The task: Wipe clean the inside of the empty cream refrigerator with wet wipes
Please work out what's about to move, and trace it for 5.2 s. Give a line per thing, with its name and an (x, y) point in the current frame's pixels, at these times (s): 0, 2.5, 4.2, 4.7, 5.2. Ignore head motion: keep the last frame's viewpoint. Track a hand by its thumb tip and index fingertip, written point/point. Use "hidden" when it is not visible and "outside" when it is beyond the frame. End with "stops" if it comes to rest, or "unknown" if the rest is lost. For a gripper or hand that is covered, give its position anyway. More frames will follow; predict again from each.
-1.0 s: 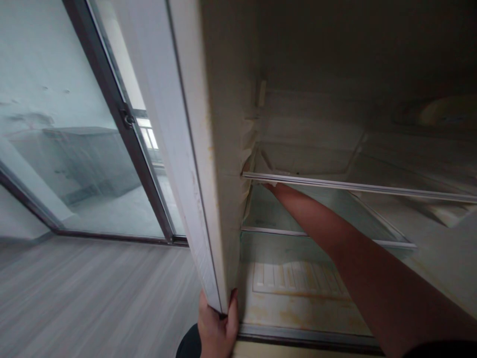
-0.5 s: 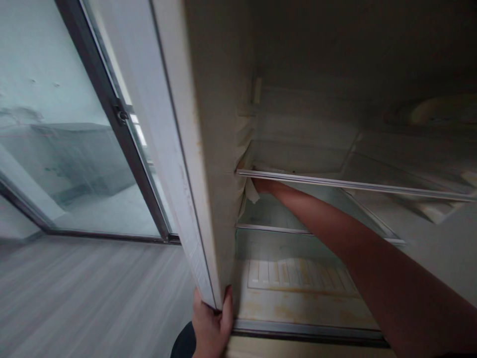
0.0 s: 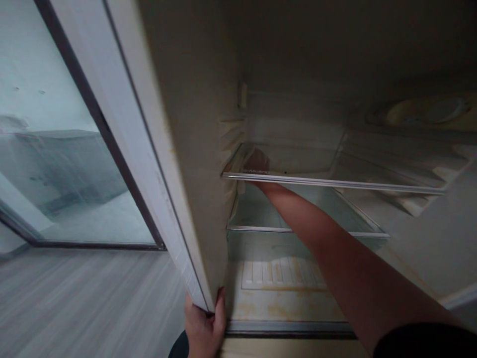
white wet wipe: (251, 159) (253, 162) (344, 190) (387, 214) outside
left hand: (220, 290)/(208, 289) (220, 288)/(210, 292) (226, 288)/(206, 283) (227, 290)/(204, 276) (227, 289)/(205, 276)
right hand: (246, 167)/(252, 153) (252, 173)/(248, 165) (367, 195)/(361, 184) (393, 217)/(424, 209) (451, 230)/outside

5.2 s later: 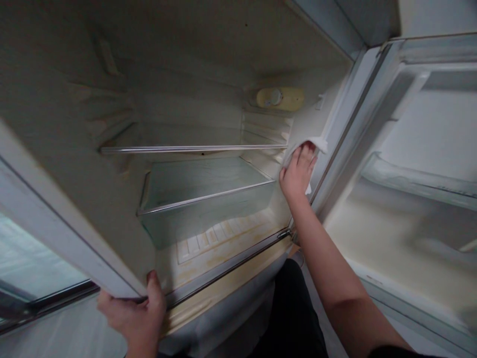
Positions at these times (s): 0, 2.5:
white wet wipe: (309, 152) (261, 165)
right hand: (288, 166)/(299, 147) (259, 169)/(258, 166)

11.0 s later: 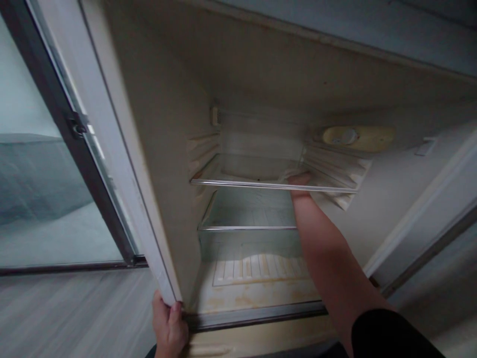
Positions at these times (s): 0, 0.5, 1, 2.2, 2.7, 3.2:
white wet wipe: hidden (313, 197) (269, 194) hidden (254, 192) (232, 213)
left hand: (175, 298)/(174, 293) (177, 296)/(175, 295) (177, 297)/(174, 298) (176, 299)/(172, 292) (177, 300)/(173, 289) (184, 306)/(180, 296)

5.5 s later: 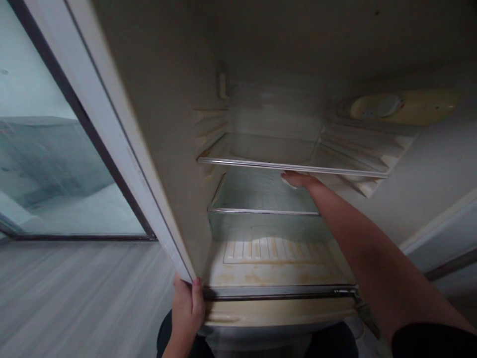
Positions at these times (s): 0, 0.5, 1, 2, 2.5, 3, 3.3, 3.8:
white wet wipe: hidden (223, 192) (294, 184) (357, 214) (448, 170) (366, 217) (343, 252) (241, 250)

